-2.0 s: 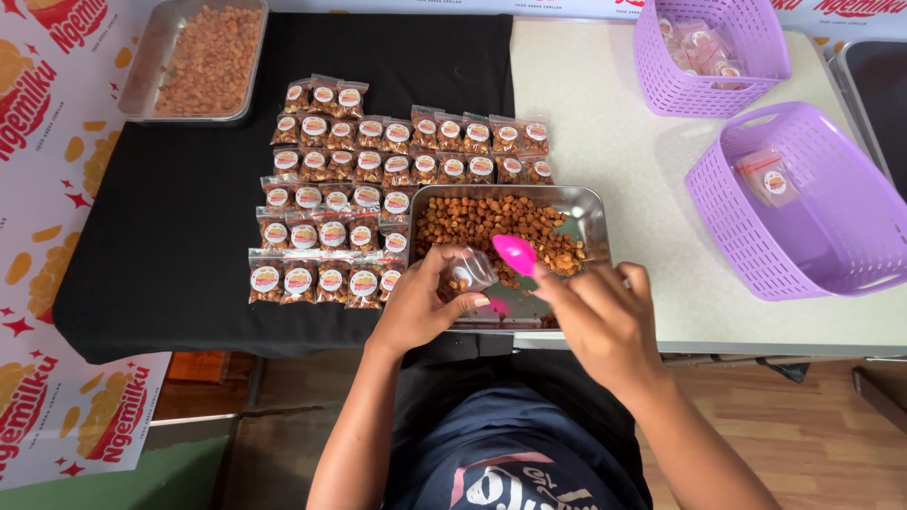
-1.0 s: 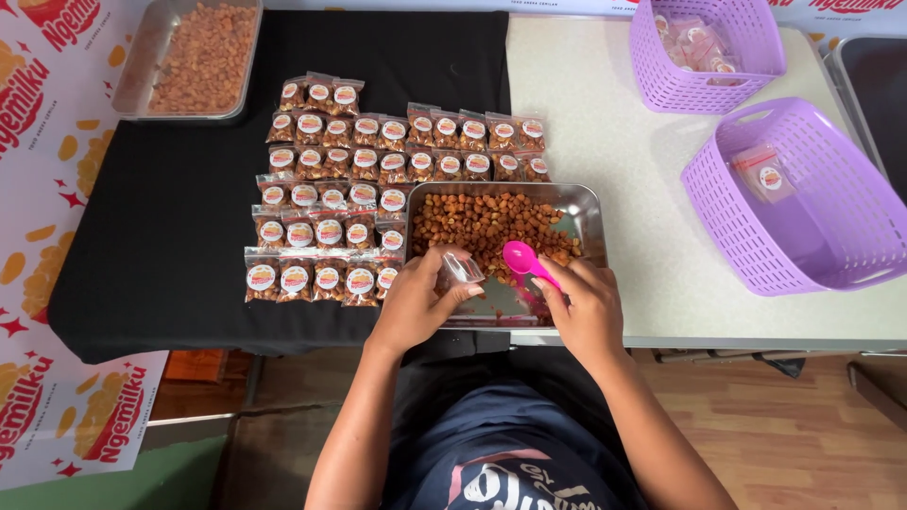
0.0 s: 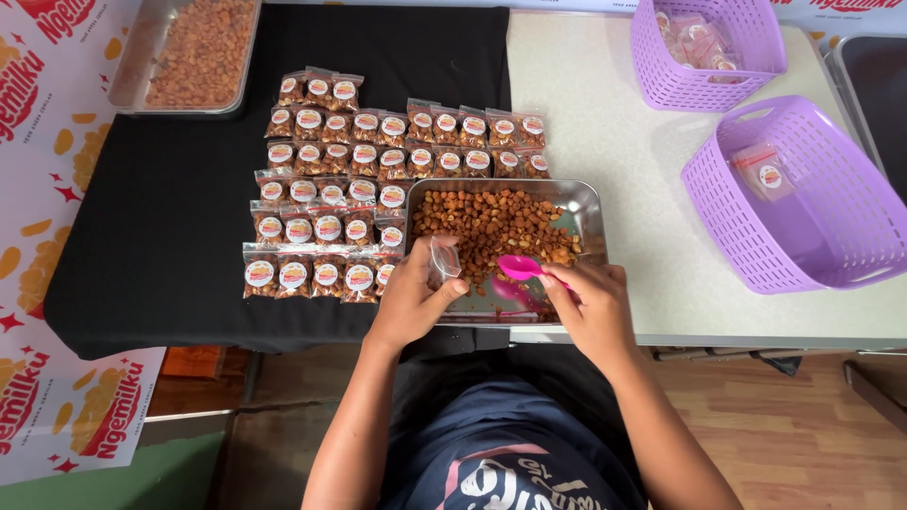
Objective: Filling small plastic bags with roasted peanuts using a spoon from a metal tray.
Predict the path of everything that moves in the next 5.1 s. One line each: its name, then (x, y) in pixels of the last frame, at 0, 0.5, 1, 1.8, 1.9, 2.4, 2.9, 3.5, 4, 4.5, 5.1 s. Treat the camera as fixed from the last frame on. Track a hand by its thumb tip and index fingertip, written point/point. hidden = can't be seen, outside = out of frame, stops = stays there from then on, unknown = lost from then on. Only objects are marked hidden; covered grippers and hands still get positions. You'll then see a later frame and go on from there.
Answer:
pink plastic spoon: (527, 269) (526, 288) (518, 277) (525, 270) (527, 270) (525, 258) (499, 265) (493, 265) (487, 268) (515, 253) (513, 263)
right hand: (545, 278)/(539, 269) (544, 297)/(537, 287) (528, 289)/(524, 271) (534, 292)/(535, 270) (538, 292)/(539, 269) (543, 289)/(545, 258) (520, 294)/(507, 275) (526, 294)/(498, 284) (516, 300)/(493, 292) (537, 278)/(526, 262) (530, 284)/(528, 263)

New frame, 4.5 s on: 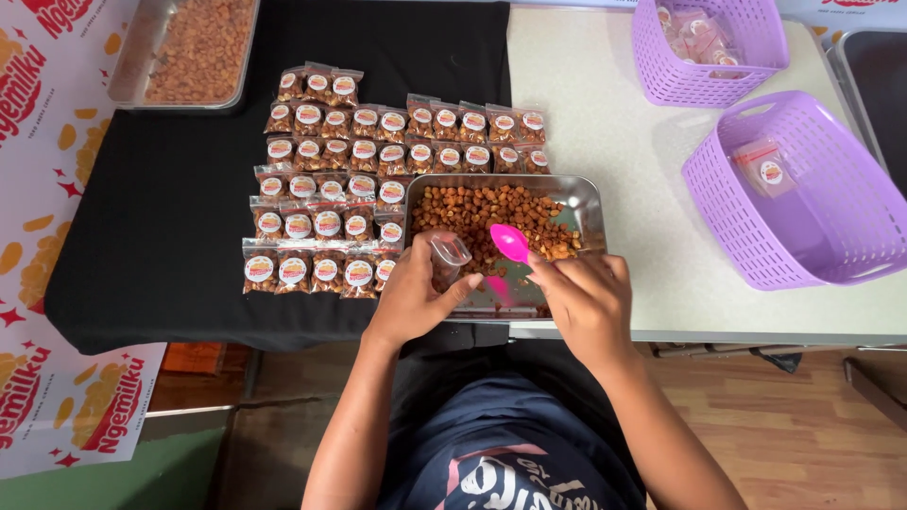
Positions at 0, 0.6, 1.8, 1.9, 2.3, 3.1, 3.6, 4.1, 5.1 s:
pink plastic spoon: (516, 248) (514, 259) (515, 259) (515, 259) (513, 261) (484, 284) (486, 274) (483, 276) (504, 265)
left hand: (482, 285)/(454, 245) (473, 281)/(454, 234) (470, 275)/(463, 241) (473, 279)/(458, 243) (468, 279)/(456, 243) (460, 277)/(451, 241) (469, 284)/(454, 241) (471, 284)/(454, 241) (476, 286)/(461, 245)
right hand: (538, 274)/(527, 257) (531, 280)/(529, 258) (531, 281)/(529, 261) (531, 280)/(529, 261) (530, 280)/(527, 260) (501, 296)/(491, 281) (498, 285)/(496, 273) (494, 285)/(487, 274) (518, 288)/(515, 265)

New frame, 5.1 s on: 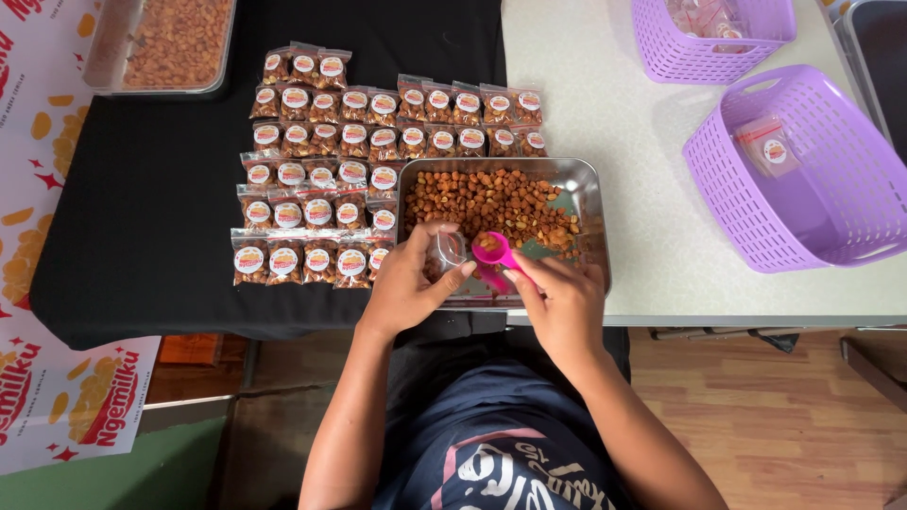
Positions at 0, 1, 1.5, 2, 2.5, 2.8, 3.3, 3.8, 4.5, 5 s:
pink plastic spoon: (499, 252) (481, 247) (477, 241) (480, 243) (519, 224) (518, 230) (518, 231) (516, 232) (511, 242) (511, 278)
small clear plastic bag: (446, 252) (452, 253) (452, 254) (451, 251) (447, 262) (441, 268) (442, 260) (431, 261) (427, 253) (429, 248)
left hand: (470, 274)/(454, 232) (470, 277)/(454, 233) (471, 278)/(453, 230) (471, 277)/(454, 230) (481, 286)/(463, 253) (482, 292)/(461, 260) (458, 262)/(458, 238) (473, 285)/(442, 243) (470, 274)/(434, 231) (450, 252)/(430, 227)
right hand: (514, 275)/(510, 252) (505, 277)/(490, 256) (508, 275)/(484, 264) (510, 272)/(485, 263) (537, 250)/(533, 234) (533, 250)/(531, 232) (532, 252)/(530, 233) (531, 252)/(530, 232) (528, 253)/(526, 239) (535, 280)/(524, 271)

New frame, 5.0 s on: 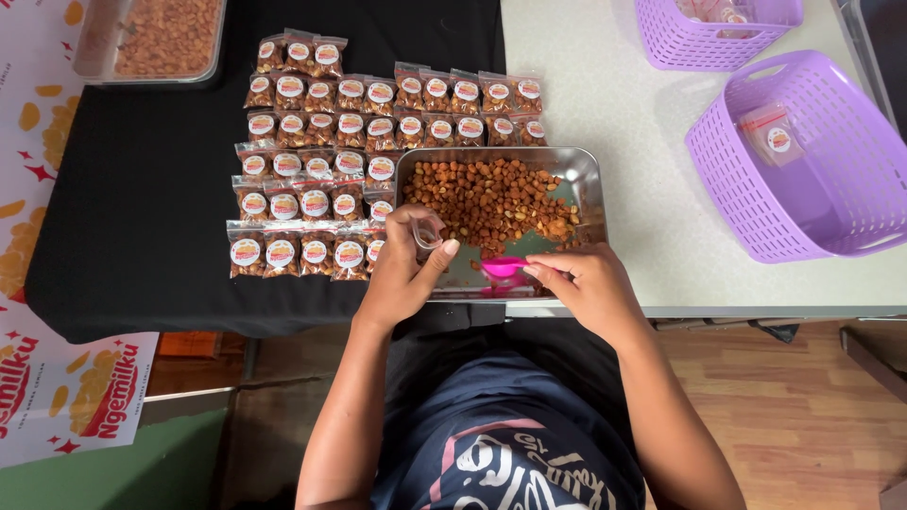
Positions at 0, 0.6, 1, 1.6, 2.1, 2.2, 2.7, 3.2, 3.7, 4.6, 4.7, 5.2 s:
pink plastic spoon: (510, 266) (505, 248) (502, 247) (504, 243) (509, 231) (509, 229) (479, 229) (470, 232) (505, 217) (482, 277) (484, 267) (484, 254)
small clear plastic bag: (427, 237) (434, 236) (432, 234) (438, 233) (440, 235) (442, 236) (445, 238) (446, 238) (449, 240) (425, 235) stops
left hand: (448, 241)/(428, 215) (462, 252)/(435, 208) (458, 246)/(442, 206) (464, 250)/(442, 200) (468, 252)/(443, 200) (469, 253)/(444, 201) (471, 259)/(453, 207) (471, 265)/(453, 210) (464, 266)/(448, 205) (454, 248)/(424, 198) (456, 247)/(432, 205) (446, 237)/(435, 212)
right hand: (534, 269)/(524, 260) (520, 260)/(513, 241) (514, 260)/(507, 240) (523, 253)/(516, 229) (535, 251)/(529, 228) (534, 250)/(528, 225) (511, 259)/(493, 244) (502, 264)/(474, 253) (526, 253)/(522, 231) (504, 278)/(489, 263) (505, 272)/(490, 255) (506, 266)/(500, 247)

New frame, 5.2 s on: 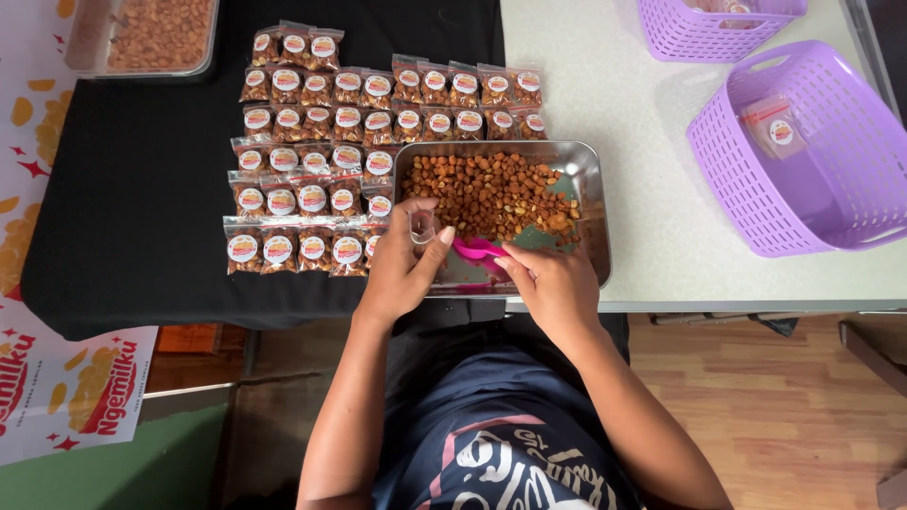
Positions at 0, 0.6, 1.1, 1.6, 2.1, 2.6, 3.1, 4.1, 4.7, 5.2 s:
pink plastic spoon: (483, 249) (491, 245) (495, 240) (502, 239) (506, 230) (499, 217) (481, 219) (496, 208) (520, 235) (526, 258)
small clear plastic bag: (421, 228) (426, 228) (427, 226) (435, 224) (441, 225) (445, 227) (448, 228) (438, 232) stops
left hand: (444, 233)/(433, 207) (456, 239)/(422, 206) (453, 239)/(423, 213) (450, 237)/(430, 202) (459, 249)/(441, 214) (460, 247)/(444, 213) (460, 250)/(444, 211) (461, 254)/(448, 206) (465, 254)/(458, 225) (465, 254)/(446, 228)
right hand: (505, 261)/(499, 242) (514, 257)/(506, 239) (511, 258)/(508, 235) (513, 252)/(511, 231) (523, 249)/(522, 228) (523, 244)/(519, 221) (515, 244)/(496, 235) (528, 236)/(514, 224) (543, 250)/(539, 239) (544, 266)/(537, 253)

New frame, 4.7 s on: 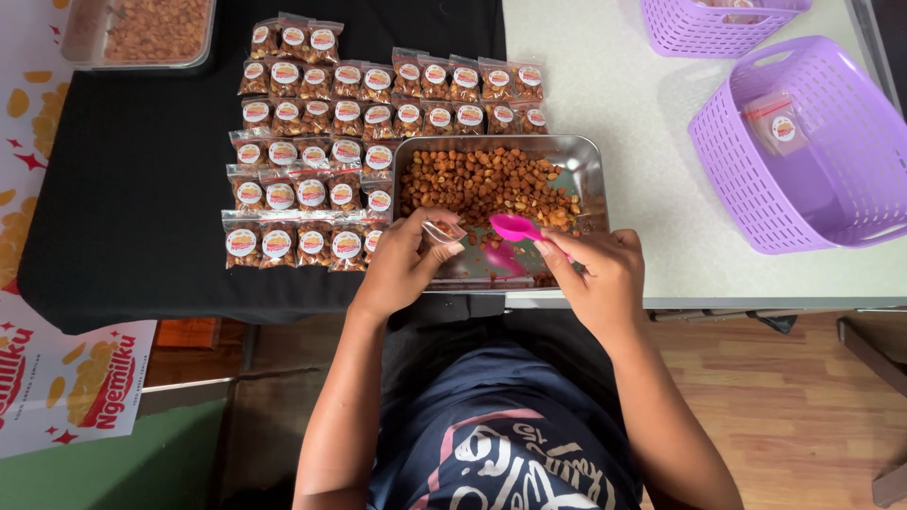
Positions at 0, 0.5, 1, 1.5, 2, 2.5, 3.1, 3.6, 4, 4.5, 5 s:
pink plastic spoon: (522, 229) (527, 252) (523, 231) (525, 230) (518, 222) (481, 219) (476, 221) (467, 224) (499, 208) (518, 238) (509, 255)
left hand: (466, 248)/(458, 219) (466, 249)/(447, 222) (461, 243)/(451, 220) (467, 248)/(449, 219) (470, 251)/(446, 222) (472, 250)/(451, 219) (473, 252)/(452, 221) (473, 252)/(454, 223) (468, 245)/(453, 218) (456, 239)/(444, 220) (466, 246)/(435, 216)
right hand: (545, 245)/(540, 233) (545, 260)/(538, 247) (533, 246)/(529, 232) (538, 249)/(536, 232) (537, 250)/(536, 228) (509, 256)/(491, 240) (504, 256)/(488, 248) (499, 261)/(476, 255) (525, 246)/(512, 230) (537, 258)/(537, 235) (532, 265)/(524, 251)

